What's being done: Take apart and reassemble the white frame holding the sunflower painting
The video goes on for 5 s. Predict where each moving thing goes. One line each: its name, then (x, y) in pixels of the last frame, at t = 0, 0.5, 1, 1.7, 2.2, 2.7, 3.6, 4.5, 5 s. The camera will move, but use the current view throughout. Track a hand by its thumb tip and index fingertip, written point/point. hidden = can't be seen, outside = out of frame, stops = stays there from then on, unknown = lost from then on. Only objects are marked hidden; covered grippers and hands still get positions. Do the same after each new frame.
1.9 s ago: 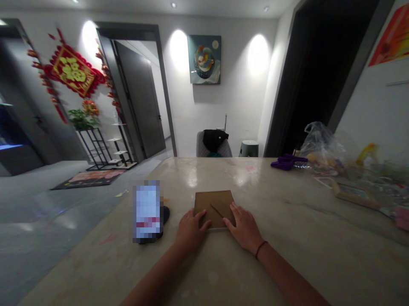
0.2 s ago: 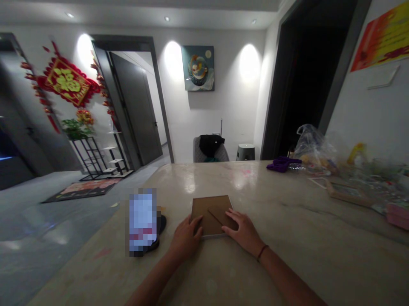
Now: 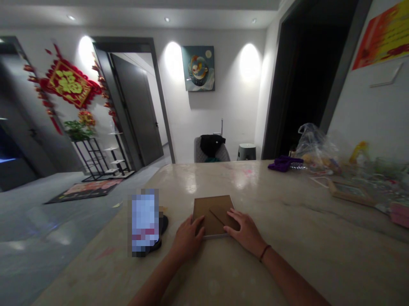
white picture frame: (213, 217) (213, 217) (213, 217) (213, 217) (213, 217) (213, 217) (223, 206) (212, 209) (218, 208)
brown backing board with stand: (213, 215) (213, 215) (213, 215) (213, 215) (213, 215) (213, 215) (223, 204) hidden hidden
left hand: (203, 228)/(204, 217) (203, 227)/(203, 216) (207, 230)/(204, 217) (217, 236)/(212, 219) (201, 225)/(200, 221) (197, 216)/(194, 200) (207, 227)/(206, 234) (201, 219)/(191, 206) (204, 226)/(199, 220)
right hand: (226, 228)/(228, 213) (226, 227)/(227, 212) (226, 228)/(228, 214) (224, 229)/(227, 211) (234, 221)/(236, 213) (247, 208)/(250, 191) (244, 206)/(244, 208) (222, 233)/(219, 223) (235, 224)/(235, 212)

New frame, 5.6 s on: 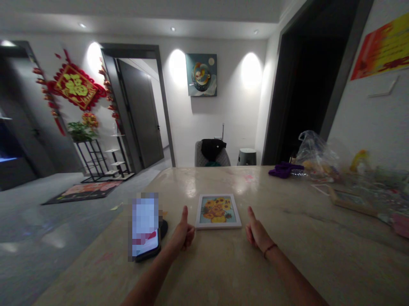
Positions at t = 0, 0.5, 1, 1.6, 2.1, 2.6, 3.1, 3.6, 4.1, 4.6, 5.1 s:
white picture frame: (218, 211) (218, 211) (219, 208) (218, 210) (216, 210) (215, 207) (225, 224) (221, 226) (223, 225) (225, 222) (232, 220)
brown backing board with stand: hidden hidden hidden hidden (220, 211) (216, 208) (225, 223) (222, 225) (223, 223) (225, 218) (215, 217)
sunflower painting print: (218, 210) (218, 210) (219, 207) (218, 209) hidden hidden hidden hidden hidden hidden (243, 218)
left hand: (186, 208)/(188, 234) (199, 224)/(196, 222) (200, 228)/(196, 219) (206, 235)/(211, 223) (219, 232)/(216, 223) (218, 232)/(215, 222) (204, 220)/(209, 221) (201, 220)/(208, 228) (206, 225)/(200, 211) (204, 221)/(205, 230) (193, 221)/(193, 227)
right hand: (249, 208)/(249, 236) (235, 223)/(236, 219) (238, 225)/(238, 216) (231, 221)/(228, 215) (230, 221)/(231, 216) (234, 219)/(235, 212) (247, 211)/(245, 203) (230, 227)/(238, 205) (231, 225)/(239, 206) (243, 214)/(243, 208) (251, 215)/(248, 209)

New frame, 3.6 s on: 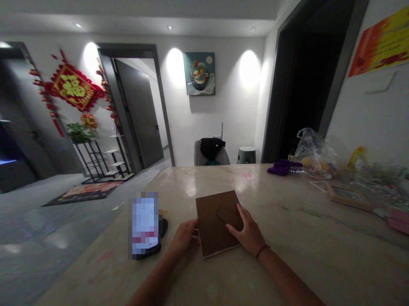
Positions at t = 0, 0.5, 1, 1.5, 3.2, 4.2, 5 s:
white picture frame: (220, 224) (221, 223) (224, 220) (231, 218) (219, 219) (218, 214) (222, 218)
brown backing board with stand: (220, 223) (221, 221) (223, 216) (213, 215) (265, 216) stops
sunflower painting print: hidden hidden hidden (241, 216) (219, 218) (218, 214) (222, 216)
left hand: (200, 218)/(207, 226) (205, 223)/(199, 210) (202, 219)/(204, 228) (192, 219)/(193, 225) (204, 226)/(201, 224) (196, 223)/(197, 215) (200, 222)/(199, 214)
right hand: (229, 225)/(237, 203) (229, 223)/(238, 204) (241, 212)/(241, 206) (250, 213)/(246, 207) (250, 216)/(243, 213) (241, 219)/(236, 209) (245, 217)/(240, 210)

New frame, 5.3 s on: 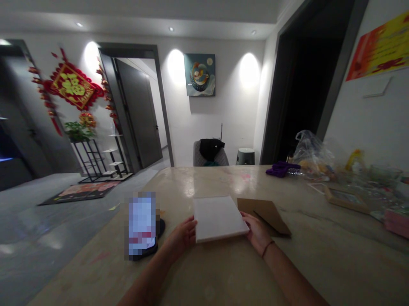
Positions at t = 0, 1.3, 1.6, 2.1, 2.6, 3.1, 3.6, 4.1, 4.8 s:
white picture frame: (219, 218) (213, 224) (215, 224) (219, 230) (219, 230) (219, 230) (211, 218) (220, 221) (219, 220)
sunflower painting print: (219, 217) (221, 218) (220, 213) (231, 205) (212, 212) (231, 193) (234, 193) (234, 195) (217, 216)
left hand: (198, 222)/(199, 217) (205, 225)/(208, 218) (203, 222)/(203, 218) (193, 214)/(192, 211) (206, 223)/(206, 225) (212, 240)/(205, 221) (203, 224)/(191, 213) (203, 242)/(201, 221) (209, 239)/(199, 218)
right hand: (242, 218)/(235, 214) (211, 241)/(218, 219) (226, 216)/(222, 226) (240, 208)/(236, 208) (230, 215)/(226, 213) (247, 207)/(247, 207) (249, 208)/(250, 207) (249, 208)/(250, 207) (237, 222)/(235, 211)

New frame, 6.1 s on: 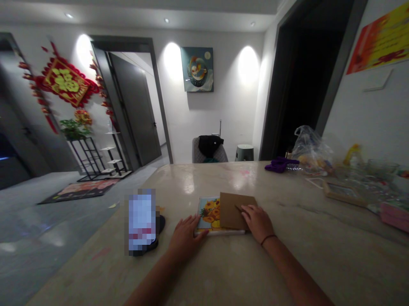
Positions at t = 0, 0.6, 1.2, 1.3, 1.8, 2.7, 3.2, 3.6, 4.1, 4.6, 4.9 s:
brown backing board with stand: (240, 211) (221, 217) (218, 214) (217, 213) (219, 211) (222, 207) stops
left hand: (206, 231)/(201, 217) (206, 230)/(200, 217) (210, 234)/(206, 217) (211, 234)/(207, 218) (211, 234)/(215, 233) (211, 234)/(213, 232) (209, 230)/(213, 224) (211, 233)/(211, 221) (203, 216)/(201, 202) (186, 202)/(186, 233) (202, 211)/(201, 234)
right hand: (246, 211)/(243, 206) (231, 218)/(236, 207) (223, 222)/(232, 209) (223, 223)/(232, 209) (225, 221)/(224, 210) (230, 217)/(236, 209) (228, 225)/(229, 212) (230, 231)/(231, 216) (235, 210)/(237, 202) (259, 193)/(263, 215) (241, 205)/(248, 225)

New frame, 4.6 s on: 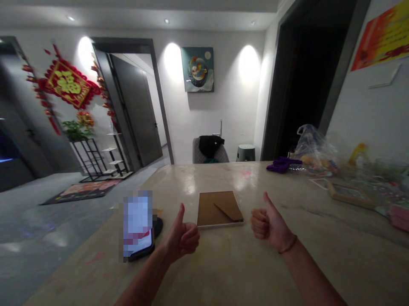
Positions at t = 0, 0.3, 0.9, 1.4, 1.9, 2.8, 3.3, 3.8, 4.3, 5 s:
left hand: (184, 205)/(183, 238) (200, 214)/(199, 239) (196, 227)/(193, 205) (211, 237)/(212, 231) (183, 209)/(202, 209) (203, 229)/(196, 216) (189, 214)/(187, 233) (184, 212)/(187, 234) (187, 212)/(193, 230) (196, 226)/(197, 221)
right hand: (261, 195)/(265, 218) (242, 208)/(249, 228) (252, 220)/(242, 202) (238, 208)/(237, 209) (239, 209)/(231, 203) (234, 221)/(234, 221) (244, 207)/(248, 223) (245, 206)/(253, 224) (235, 211)/(240, 232) (239, 218)/(240, 209)

